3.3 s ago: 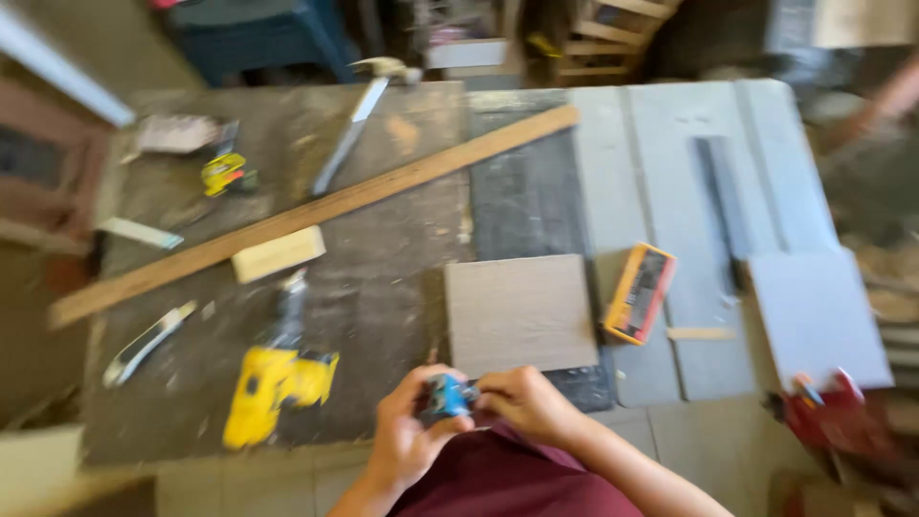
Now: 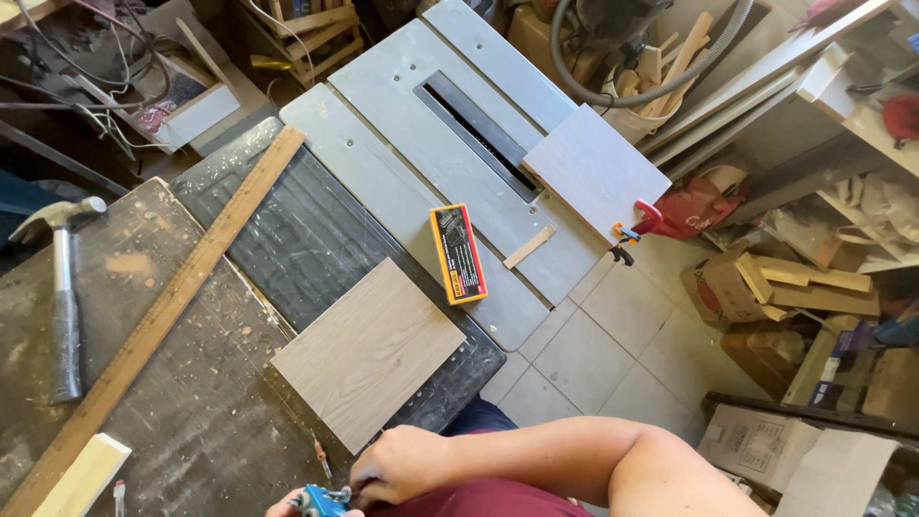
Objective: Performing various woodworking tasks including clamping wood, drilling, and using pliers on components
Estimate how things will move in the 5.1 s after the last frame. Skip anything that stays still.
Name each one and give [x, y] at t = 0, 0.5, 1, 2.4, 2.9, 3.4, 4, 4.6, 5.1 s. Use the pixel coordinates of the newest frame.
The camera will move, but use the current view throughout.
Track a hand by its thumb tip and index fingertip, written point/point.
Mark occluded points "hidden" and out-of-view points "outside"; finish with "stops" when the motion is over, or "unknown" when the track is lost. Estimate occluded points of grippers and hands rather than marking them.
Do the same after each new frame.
blue pocket-hole jig: [323, 503] [328, 502] [323, 499] [330, 451] [337, 420] [349, 404] [336, 439] [350, 451] [348, 464]
right hand: [362, 496]/[356, 493] [359, 495]/[344, 492] [360, 487]/[346, 491] [332, 477]/[314, 439] [343, 424]/[329, 391] [358, 397]/[344, 376] [338, 453]/[324, 421] [344, 463]/[333, 428] [343, 483]/[331, 448]

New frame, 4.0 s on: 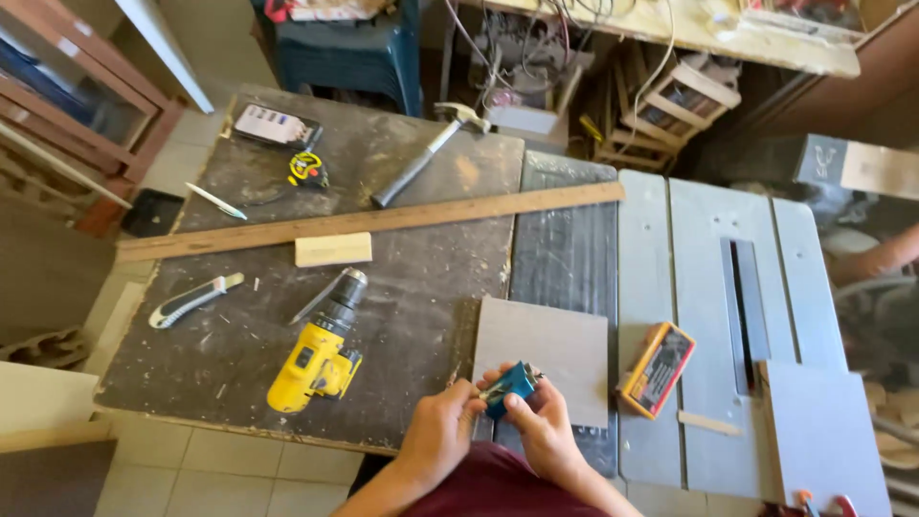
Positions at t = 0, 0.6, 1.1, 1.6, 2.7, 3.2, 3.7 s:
blue pocket-hole jig: [507, 389] [508, 406] [502, 411] [504, 417] [499, 424] [498, 415] [504, 408]
left hand: [480, 401]/[477, 406] [483, 415]/[469, 434] [473, 419]/[464, 438] [474, 425]/[463, 442] [472, 435]/[458, 459] [474, 428]/[469, 436] [478, 422]/[476, 421]
right hand: [509, 399]/[505, 370] [511, 409]/[510, 381] [503, 419]/[502, 391] [503, 421]/[502, 393] [502, 431]/[502, 400] [498, 430]/[501, 395] [504, 422]/[509, 389]

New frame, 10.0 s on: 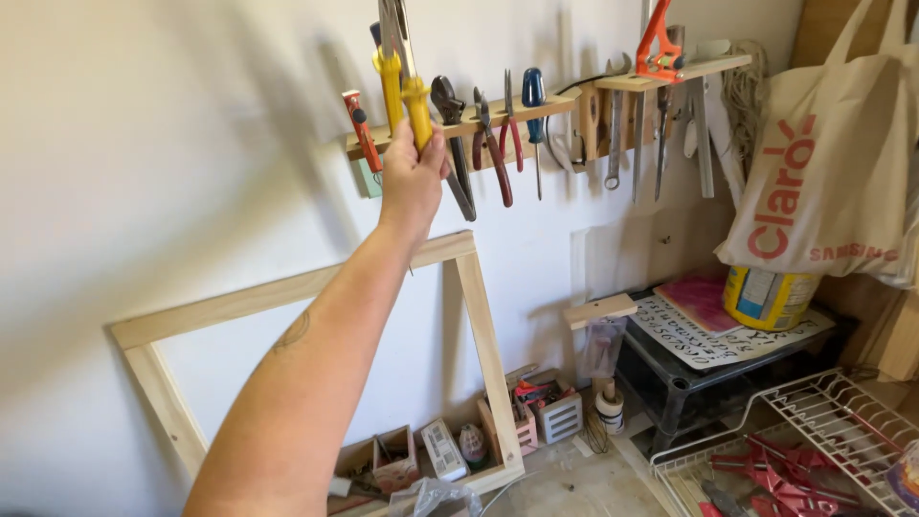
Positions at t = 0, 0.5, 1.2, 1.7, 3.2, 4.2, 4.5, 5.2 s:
yellow-handled groove-joint pliers: [402, 75] [420, 304] outside outside outside outside outside outside
left hand: [437, 132]/[444, 133] [432, 399]/[437, 416] outside outside outside outside outside outside

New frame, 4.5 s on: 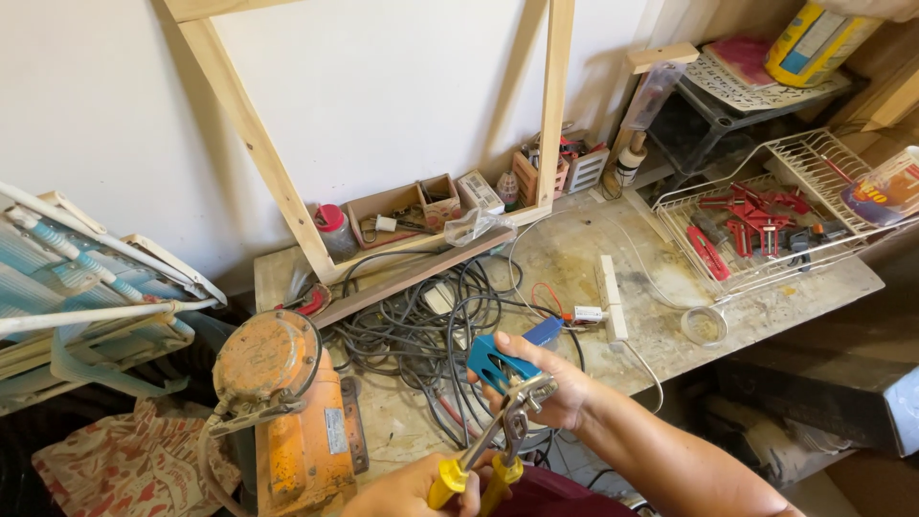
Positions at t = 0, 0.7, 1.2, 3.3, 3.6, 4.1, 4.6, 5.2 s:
blue pocket-hole jig: [501, 365] [497, 348] [497, 336] [492, 294] [511, 284] [492, 306] [488, 322] [490, 333]
yellow-handled groove-joint pliers: [487, 452] [492, 446] [485, 437] [455, 406] [427, 396] [452, 392] [454, 401] [456, 412]
left hand: [488, 495]/[483, 508] [498, 472]/[528, 475] [472, 461]/[525, 470] [458, 484]/[473, 467] [445, 469]/[456, 416] [477, 464]/[483, 401] [485, 471]/[481, 466] [477, 488]/[473, 474]
right hand: [501, 336]/[481, 359] [523, 325]/[466, 346] [529, 330]/[473, 317] [510, 303]/[481, 275] [523, 296]/[513, 263] [493, 339]/[506, 285] [480, 358]/[489, 301] [470, 362]/[479, 311]

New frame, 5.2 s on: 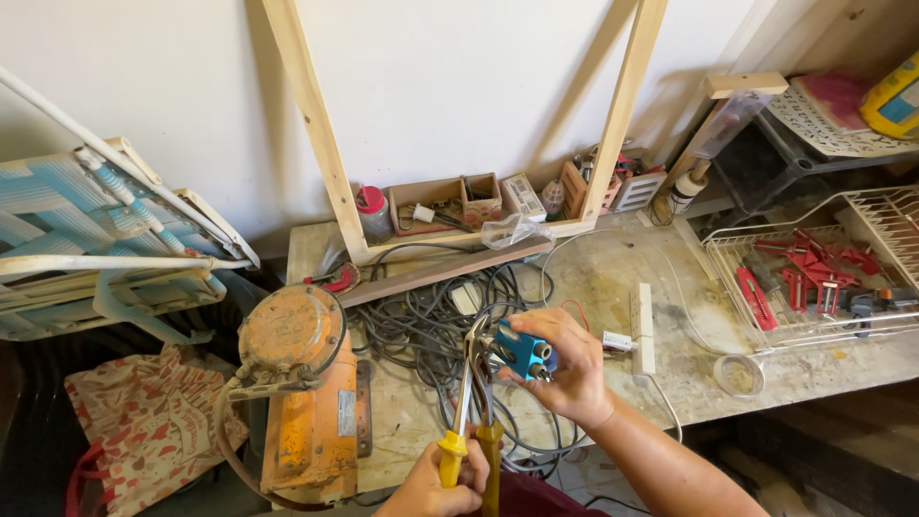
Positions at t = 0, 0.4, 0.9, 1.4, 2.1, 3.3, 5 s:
blue pocket-hole jig: [523, 350] [519, 357] [541, 419] [533, 394] [529, 388] [552, 391] hidden
yellow-handled groove-joint pliers: [471, 419] [452, 401] [459, 440] [462, 439] [461, 433] [426, 420] outside
left hand: [480, 501]/[479, 487] [460, 472]/[466, 443] [431, 501]/[441, 490] [431, 494]/[451, 487] [429, 485]/[446, 479] [434, 462]/[429, 460] outside
right hand: [498, 376]/[515, 325] [541, 385]/[501, 329] [513, 442]/[537, 446] [525, 423]/[531, 429] [518, 416]/[531, 431] [527, 393]/[531, 392] unknown

